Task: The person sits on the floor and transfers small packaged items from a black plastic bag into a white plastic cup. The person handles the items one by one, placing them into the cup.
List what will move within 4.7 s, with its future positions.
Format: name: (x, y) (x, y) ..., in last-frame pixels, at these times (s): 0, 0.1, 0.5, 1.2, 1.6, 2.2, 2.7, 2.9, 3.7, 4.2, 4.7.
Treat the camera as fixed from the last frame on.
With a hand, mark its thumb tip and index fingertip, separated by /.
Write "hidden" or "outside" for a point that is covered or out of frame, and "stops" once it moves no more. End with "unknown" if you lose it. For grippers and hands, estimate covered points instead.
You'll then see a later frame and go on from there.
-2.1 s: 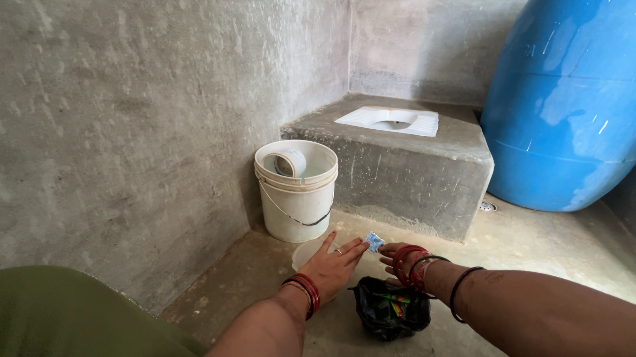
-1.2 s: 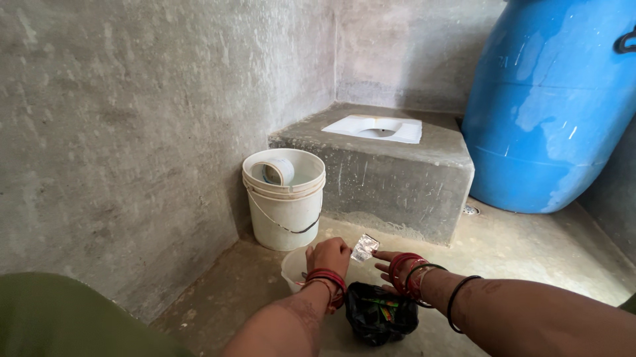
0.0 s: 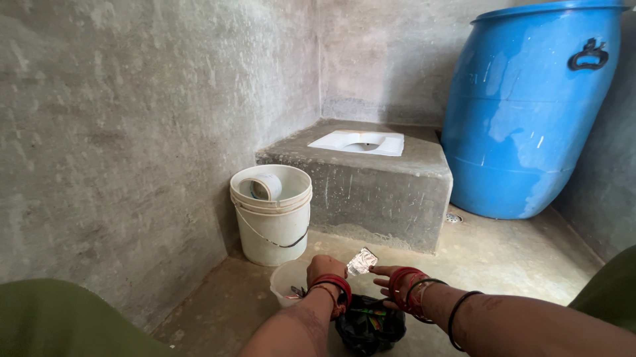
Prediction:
blue and silver foil sachet: (362, 262) (362, 262) (363, 266) (364, 289) (374, 298) (386, 309) hidden hidden hidden hidden hidden
black plastic bag: (370, 325) (370, 325) (370, 325) (375, 325) (380, 321) (383, 319) (389, 316) (389, 316) (389, 317) (386, 324) (376, 308)
left hand: (342, 269)/(341, 269) (342, 271)/(342, 272) (341, 271)/(343, 274) (342, 284)/(349, 288) (356, 300)/(365, 306) (377, 311)/(382, 314) (389, 322)/(382, 325) (393, 320)/(387, 321) (389, 329)/(384, 316) (375, 317)/(371, 306) (355, 301)/(352, 285)
right hand: (372, 269)/(376, 274) (372, 270)/(378, 275) (376, 274)/(382, 283) (390, 300)/(392, 299) (394, 321)/(406, 327) (404, 319)/(406, 319) (407, 316)/(407, 317) (407, 316)/(405, 316) (407, 313)/(406, 313) (395, 310)/(397, 293) (358, 292)/(358, 278)

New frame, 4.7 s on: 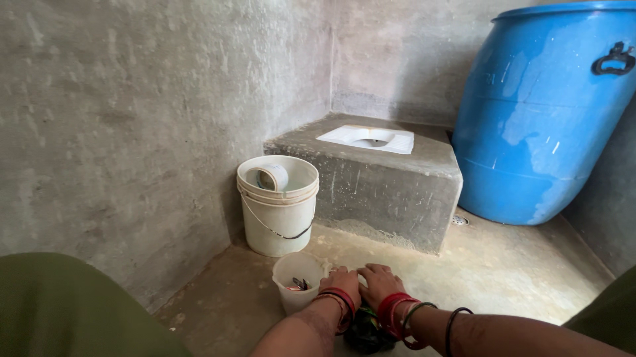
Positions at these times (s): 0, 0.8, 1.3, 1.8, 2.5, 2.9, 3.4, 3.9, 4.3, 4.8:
left hand: (355, 293)/(353, 278) (319, 289)/(313, 278) (307, 273)/(307, 270) (312, 271)/(311, 270) (315, 271)/(311, 271) (315, 270)/(311, 269) (307, 264)/(304, 269) (299, 260)/(295, 260) (308, 268)/(303, 266) (314, 275)/(310, 272)
right hand: (358, 284)/(360, 271) (329, 294)/(333, 270) (325, 290)/(327, 266) stops

